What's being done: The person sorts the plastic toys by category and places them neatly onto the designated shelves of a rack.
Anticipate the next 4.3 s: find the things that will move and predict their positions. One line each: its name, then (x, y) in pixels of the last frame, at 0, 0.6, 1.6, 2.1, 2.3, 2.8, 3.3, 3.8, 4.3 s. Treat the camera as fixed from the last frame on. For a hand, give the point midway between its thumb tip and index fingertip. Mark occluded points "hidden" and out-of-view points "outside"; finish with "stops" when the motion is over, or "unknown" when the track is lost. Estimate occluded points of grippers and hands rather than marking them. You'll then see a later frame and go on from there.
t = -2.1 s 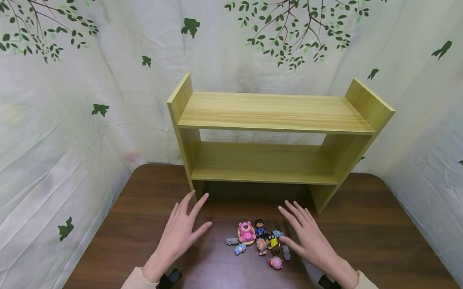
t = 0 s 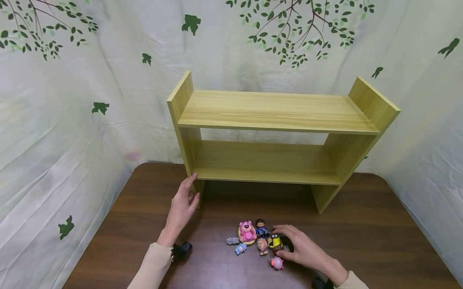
yellow minion toy: (276, 242) (275, 234) (267, 216) (263, 205) (261, 200) (253, 191) (247, 185) (239, 181) (231, 175)
right hand: (267, 241) (266, 234) (259, 216) (255, 206) (253, 201) (246, 191) (240, 186) (231, 181) (224, 176)

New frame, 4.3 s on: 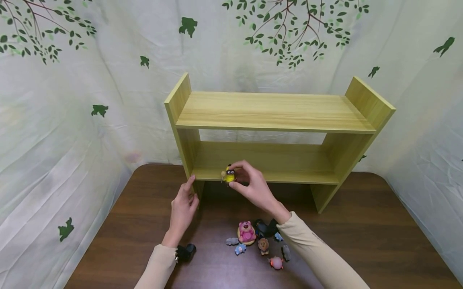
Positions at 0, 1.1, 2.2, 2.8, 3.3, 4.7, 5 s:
yellow minion toy: (229, 175) (214, 164) stops
right hand: (223, 177) (206, 164) (203, 162) (206, 161) (224, 162) (249, 187) (250, 195)

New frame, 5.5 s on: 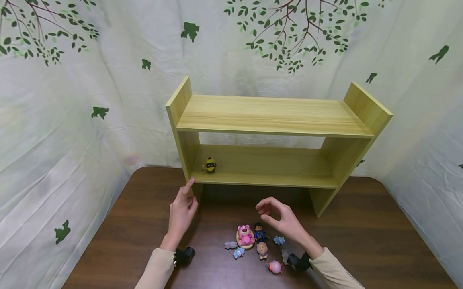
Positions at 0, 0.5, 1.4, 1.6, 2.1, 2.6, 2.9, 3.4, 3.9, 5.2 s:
black-haired figure in blue: (260, 233) (260, 233) (259, 235) (259, 235) (261, 234) (261, 226) (261, 223) (260, 219) (258, 212) (251, 191)
right hand: (252, 212) (254, 222) (252, 231) (252, 233) (254, 232) (254, 225) (254, 222) (252, 217) (251, 210) (246, 189)

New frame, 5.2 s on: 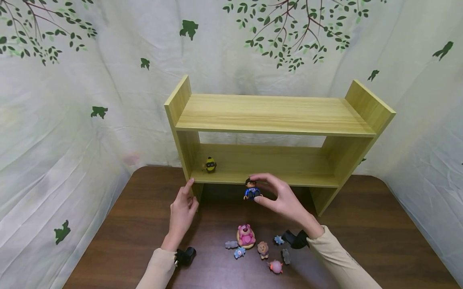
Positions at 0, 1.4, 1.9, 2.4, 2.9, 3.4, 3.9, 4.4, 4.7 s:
black-haired figure in blue: (252, 190) (243, 172) (240, 170) stops
right hand: (246, 189) (236, 169) (233, 167) (232, 166) (233, 166) (234, 165) (240, 167) (246, 169) (249, 172)

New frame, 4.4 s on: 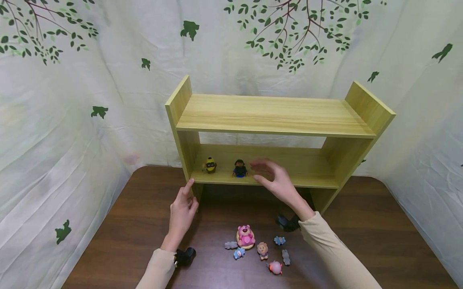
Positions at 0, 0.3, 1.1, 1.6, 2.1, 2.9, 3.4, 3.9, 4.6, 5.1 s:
right hand: (246, 170) (249, 172) (253, 186) (253, 198) (250, 209) (241, 228) (239, 235) (237, 237) stops

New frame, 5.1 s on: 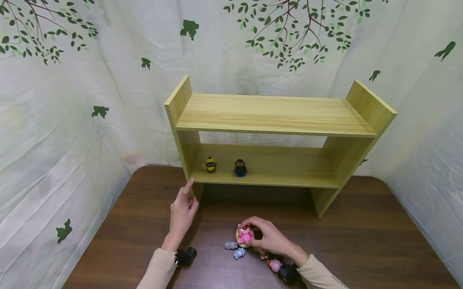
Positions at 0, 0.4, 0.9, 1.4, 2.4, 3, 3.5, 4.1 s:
pink bear toy on yellow base: (245, 235) (247, 231) (252, 223) (254, 218) (259, 205) (262, 198) (266, 190) (271, 181)
right hand: (235, 235) (238, 230) (242, 221) (245, 216) (250, 203) (254, 196) (258, 189) (263, 178)

